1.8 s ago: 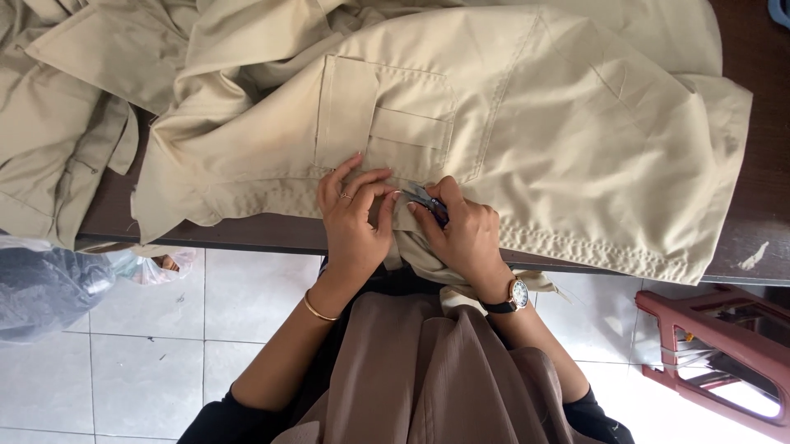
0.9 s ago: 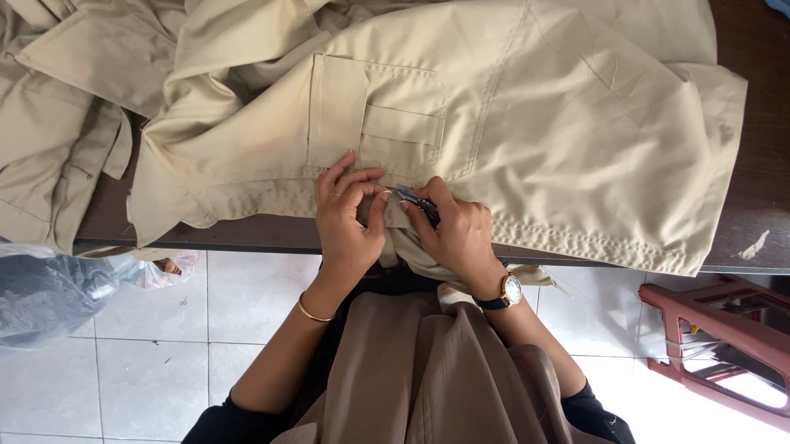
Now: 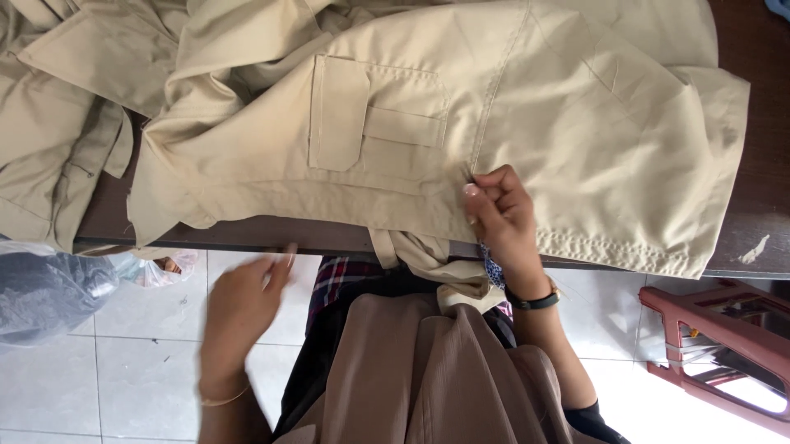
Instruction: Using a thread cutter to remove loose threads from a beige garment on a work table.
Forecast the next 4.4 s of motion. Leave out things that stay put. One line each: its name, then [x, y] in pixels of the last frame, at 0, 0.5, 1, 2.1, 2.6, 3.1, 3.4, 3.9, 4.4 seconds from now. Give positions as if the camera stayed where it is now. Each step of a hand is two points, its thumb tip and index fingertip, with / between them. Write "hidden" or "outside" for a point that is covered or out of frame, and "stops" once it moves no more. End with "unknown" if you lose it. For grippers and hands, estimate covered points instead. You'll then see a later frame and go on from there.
thread cutter with blue patterned strap: [474, 187] [470, 183] [470, 193] [446, 206] [448, 206] [445, 206] [444, 206] [446, 206] [251, 205]
beige shirt with flap pocket: [444, 102] [444, 102] [444, 102] [444, 102] [444, 102] [444, 102] [444, 102] [435, 92] [421, 86]
left hand: [288, 262]/[280, 292] [397, 208]/[384, 181] [383, 212]/[382, 218] [335, 242]/[343, 246] [257, 344]/[239, 327] [198, 197]/[169, 182] [184, 179]/[183, 178] [176, 188]/[183, 194] [184, 208]/[185, 214]
right hand: [468, 186]/[474, 185] [471, 186]/[474, 180] [458, 197]/[468, 187] [429, 208]/[446, 202] [431, 207]/[448, 195] [430, 208]/[447, 200] [428, 208]/[446, 199] [431, 208]/[449, 199] [246, 214]/[247, 190]

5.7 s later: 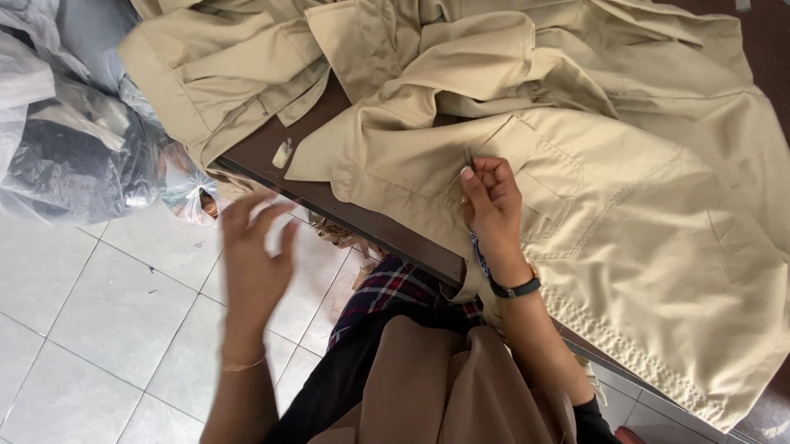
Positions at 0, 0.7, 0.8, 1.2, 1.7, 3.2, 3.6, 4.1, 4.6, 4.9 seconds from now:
thread cutter with blue patterned strap: [470, 169] [483, 170] [478, 171] [420, 190] [406, 183] [625, 302] [637, 310] [629, 316] stops
left hand: [299, 226]/[297, 213] [399, 163]/[398, 168] [396, 163]/[395, 167] [386, 163]/[386, 169] [387, 165]/[387, 171] [531, 268]/[544, 230] [541, 258]/[543, 252] [559, 235]/[550, 238] [556, 217]/[555, 218] [535, 318]/[526, 332]
right hand: [468, 168]/[469, 165] [482, 170]/[481, 168] [474, 174]/[477, 170] [410, 194]/[427, 181] [402, 188]/[412, 181] [624, 303]/[630, 296] [636, 312]/[640, 304] [617, 311]/[631, 305] stops

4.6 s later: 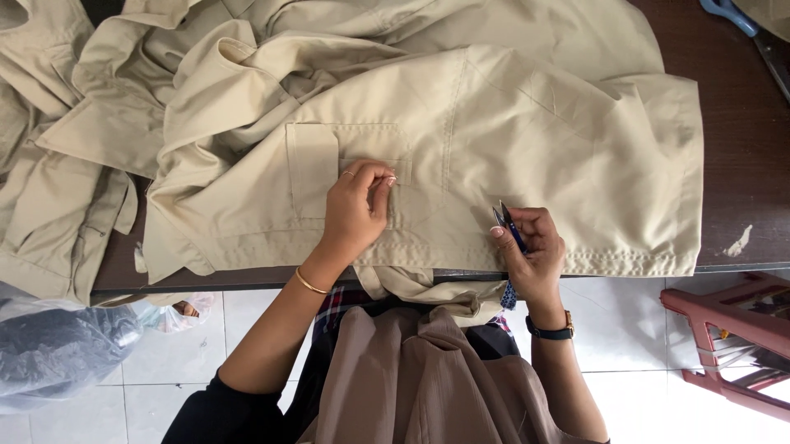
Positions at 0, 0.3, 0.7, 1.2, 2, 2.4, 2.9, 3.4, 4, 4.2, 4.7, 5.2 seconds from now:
thread cutter with blue patterned strap: [510, 226] [509, 227] [502, 223] [500, 226] [305, 145] [310, 139] [299, 132] [325, 126] [329, 123] [321, 136] [311, 140] [320, 140]
beige shirt with flap pocket: [410, 137] [410, 137] [410, 137] [410, 131] [392, 124] [394, 125] [400, 117] [406, 115] [406, 108] [398, 113] stops
left hand: [389, 178]/[389, 179] [384, 293]/[375, 313] [329, 193]/[325, 190] [288, 140]/[282, 146] [269, 149]/[269, 155] [266, 147]/[269, 155] [277, 148]/[280, 157] [262, 155]/[277, 165] [287, 137]/[285, 133] [273, 136]/[279, 128] [280, 141]/[269, 129] [281, 143]/[270, 137]
right hand: [497, 227]/[508, 213] [498, 228]/[509, 214] [491, 229]/[503, 213] [489, 227]/[503, 213] [298, 145]/[301, 133] [304, 143]/[305, 131] [298, 141]/[303, 132] [317, 130]/[320, 117] [313, 133]/[318, 114] [312, 148]/[313, 124] [302, 149]/[303, 135] [310, 148]/[315, 128]

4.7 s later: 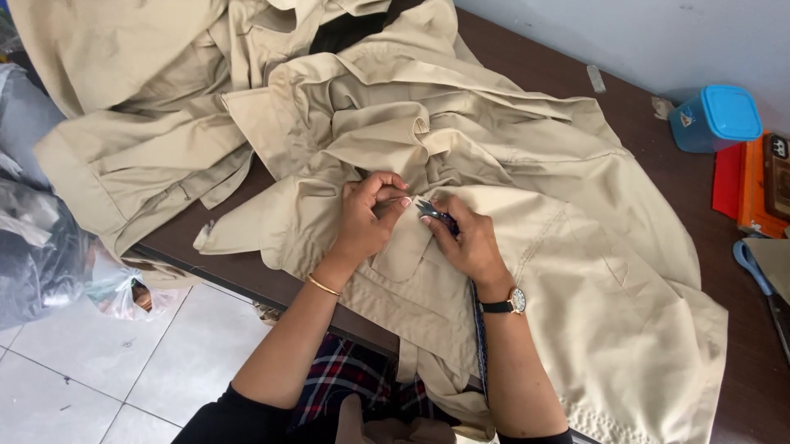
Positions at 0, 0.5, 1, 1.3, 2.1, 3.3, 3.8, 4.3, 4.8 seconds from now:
thread cutter with blue patterned strap: [436, 215] [442, 218] [442, 220] [441, 221] [448, 232] [454, 225] [440, 227] stops
beige shirt with flap pocket: [489, 224] [491, 229] [487, 230] [482, 233] [481, 241] stops
right hand: [424, 218]/[431, 208] [430, 220]/[443, 207] [428, 223]/[441, 209] [426, 223]/[439, 210] [434, 230]/[448, 218] [440, 223]/[452, 216] [422, 226]/[440, 215] [425, 227]/[442, 217] [429, 229]/[446, 218]

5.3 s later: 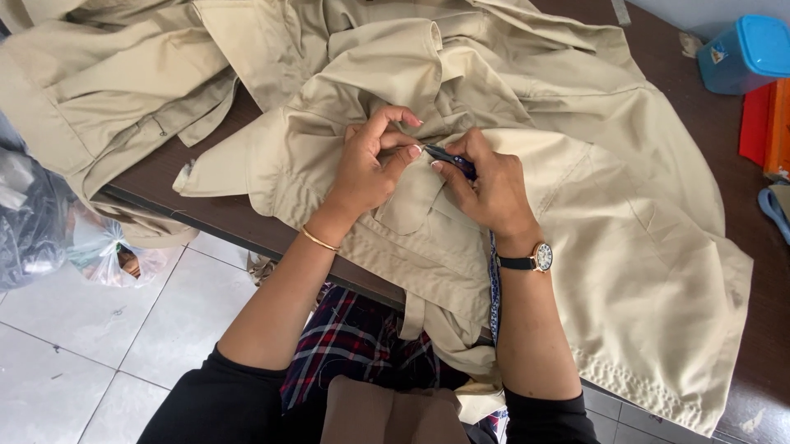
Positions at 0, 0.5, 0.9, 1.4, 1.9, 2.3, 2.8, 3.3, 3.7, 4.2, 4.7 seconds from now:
thread cutter with blue patterned strap: [449, 159] [455, 163] [450, 163] [463, 150] [478, 149] [475, 152] [475, 150] [593, 276] [550, 247] [502, 214] [463, 187]
left hand: [420, 149]/[419, 127] [419, 147]/[417, 127] [413, 141]/[420, 123] [439, 155]/[429, 129] [399, 127]/[393, 118] [433, 160]/[432, 145] [433, 153]/[435, 138] [390, 117]/[397, 121] [381, 114]/[393, 124] [392, 115]/[398, 122] [388, 114]/[384, 116]
right hand: [436, 164]/[451, 153] [439, 169]/[458, 153] [434, 169]/[453, 153] [445, 163]/[455, 134] [447, 156]/[447, 144] [439, 161]/[443, 154] [439, 155]/[443, 151] [606, 168]/[574, 189] [593, 234]/[575, 256] [584, 269]/[595, 298] [444, 177]/[430, 171]

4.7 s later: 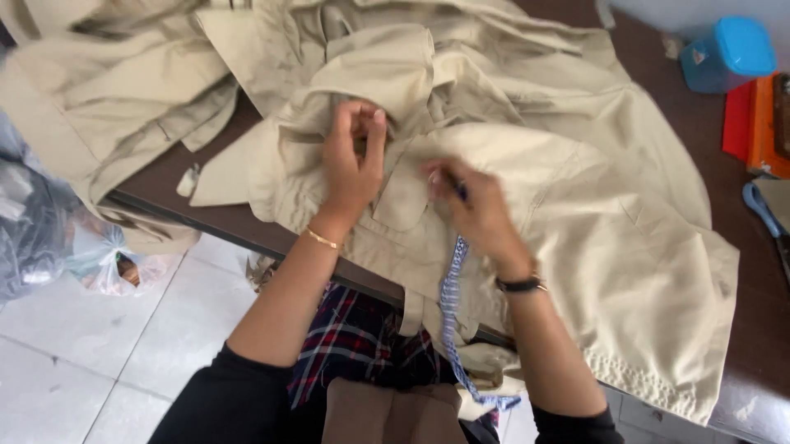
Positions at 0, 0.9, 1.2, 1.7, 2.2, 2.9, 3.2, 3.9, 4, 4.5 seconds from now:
thread cutter with blue patterned strap: [454, 185] [445, 184] [443, 183] [415, 193] [404, 206] [402, 202] [404, 205] [407, 197] [411, 194] [405, 205]
left hand: [380, 117]/[376, 119] [373, 193]/[364, 203] [383, 195]/[377, 194] stops
right hand: [436, 176]/[422, 170] [425, 180]/[422, 171] [423, 179]/[423, 169] [407, 203]/[415, 178] [397, 214]/[405, 196] [397, 210]/[405, 189] [398, 214]/[404, 191] [402, 208]/[409, 183] [404, 208]/[411, 184] [401, 215]/[403, 191]

